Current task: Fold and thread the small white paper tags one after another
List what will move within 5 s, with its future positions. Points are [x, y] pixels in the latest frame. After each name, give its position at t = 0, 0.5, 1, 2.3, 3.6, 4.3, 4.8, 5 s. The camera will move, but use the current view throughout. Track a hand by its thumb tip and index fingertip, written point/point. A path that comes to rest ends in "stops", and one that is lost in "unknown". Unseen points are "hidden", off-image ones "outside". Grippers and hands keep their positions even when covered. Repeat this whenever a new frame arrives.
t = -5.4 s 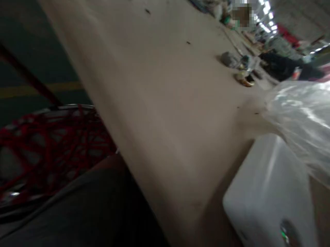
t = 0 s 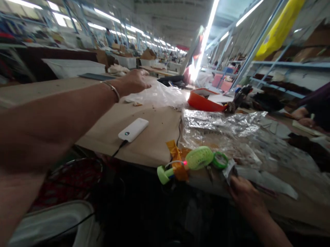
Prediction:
translucent white plastic bag: [157, 95] [160, 108] [164, 108] stops
pink thread snips: hidden [261, 187] [261, 187] [261, 187] [261, 187] [255, 185] [260, 180] [304, 190]
small set of white paper tags: hidden hidden hidden hidden [232, 186] [229, 213] [225, 215] [226, 215]
left hand: [153, 82]/[152, 77] [146, 137]/[147, 128] [154, 225]/[158, 220] [211, 231]/[212, 238] [231, 186]/[239, 195] [239, 206]/[236, 211] [233, 212]/[228, 214] unknown
right hand: [228, 185]/[231, 188] [229, 186]/[231, 190] [231, 187]/[233, 187] [232, 165]/[229, 159] [238, 198]/[237, 200] [264, 189]/[260, 183] [273, 186]/[267, 180] [309, 194]/[302, 187]

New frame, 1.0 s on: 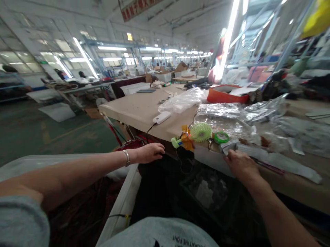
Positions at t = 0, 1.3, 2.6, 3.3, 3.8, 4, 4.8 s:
pink thread snips: [268, 167] [268, 167] [268, 167] [260, 164] [264, 158] [321, 170] [326, 179]
small set of white paper tags: hidden hidden [223, 153] [219, 173] stops
left hand: [162, 157]/[164, 157] [203, 184]/[205, 190] [221, 152]/[227, 159] [227, 169]/[227, 175] [224, 175]/[222, 179] unknown
right hand: [226, 157]/[229, 159] [225, 138]/[225, 134] [226, 161]/[224, 161] [264, 164]/[262, 160] [273, 161]/[268, 157] [321, 172]/[317, 167] [243, 163]/[241, 156]

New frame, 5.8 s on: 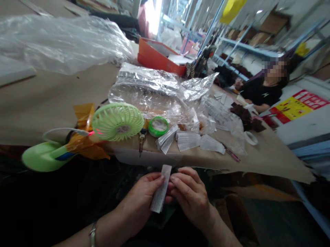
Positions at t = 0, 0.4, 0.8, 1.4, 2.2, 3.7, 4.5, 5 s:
small set of white paper tags: [161, 188] [159, 190] [163, 188] [151, 192] [148, 219] [140, 219] [137, 187] [138, 167]
left hand: [171, 176]/[172, 179] [166, 178]/[167, 182] [170, 178]/[173, 181] [160, 181]/[163, 183] [161, 203]/[161, 222] [157, 201]/[153, 224] [146, 182]/[145, 198] [139, 170]/[145, 171]
right hand: [180, 184]/[176, 176] [208, 159]/[208, 151] [187, 179]/[182, 179] [159, 199]/[152, 197] [154, 210]/[149, 199] [151, 205]/[145, 198] [145, 180]/[145, 181] [143, 165]/[144, 167]

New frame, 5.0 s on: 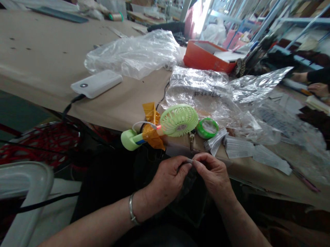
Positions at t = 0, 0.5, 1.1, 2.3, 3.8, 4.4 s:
small set of white paper tags: hidden hidden hidden [214, 169] [203, 189] [201, 188]
left hand: [190, 166]/[194, 168] [187, 158]/[191, 164] [188, 155]/[191, 163] [219, 162]/[221, 169] [213, 178]/[212, 182] [211, 179]/[209, 183]
right hand: [194, 162]/[194, 164] [193, 159]/[193, 161] [194, 157]/[193, 158] [215, 181]/[210, 180] [252, 168]/[257, 158] [263, 165]/[258, 165]

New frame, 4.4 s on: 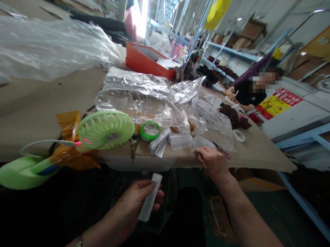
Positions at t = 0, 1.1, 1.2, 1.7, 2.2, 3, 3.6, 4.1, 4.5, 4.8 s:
small set of white paper tags: [150, 197] [141, 200] [141, 200] [140, 210] [137, 212] [133, 203] [131, 176] [130, 180] [129, 180] hidden
left hand: [159, 182]/[159, 187] [150, 186]/[152, 189] [150, 186]/[151, 190] [149, 191]/[153, 201] [148, 194]/[150, 205] [141, 189]/[143, 205] [128, 174]/[134, 176] [127, 170]/[134, 175] [127, 171]/[133, 177] [128, 180]/[134, 180]
right hand: [199, 153]/[197, 154] [144, 216]/[135, 213] [142, 227]/[137, 214] [150, 187]/[153, 189] [148, 193]/[142, 182] [141, 184]/[144, 186] [134, 172]/[136, 175] [135, 169]/[137, 172] [135, 171]/[136, 173] [149, 161]/[147, 162]

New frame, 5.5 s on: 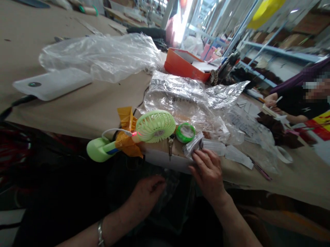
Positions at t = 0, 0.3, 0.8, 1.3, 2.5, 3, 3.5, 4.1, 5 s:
small set of white paper tags: hidden [197, 153] [185, 182] [183, 187] [179, 195] [176, 194] [173, 196] [174, 206] [167, 194]
left hand: [165, 184]/[169, 187] [175, 185]/[177, 191] [194, 173]/[193, 177] [189, 177]/[192, 181] [188, 182]/[188, 186] [185, 185]/[188, 188] [184, 186]/[185, 190] [186, 198]/[184, 210] [176, 186]/[176, 199]
right hand: [194, 164]/[193, 155] [201, 164]/[196, 160] [201, 180]/[199, 169] [215, 172]/[211, 170] [237, 174]/[233, 169] [179, 203]/[172, 201] [184, 204]/[182, 196] [183, 197]/[176, 190] [175, 180]/[176, 182]

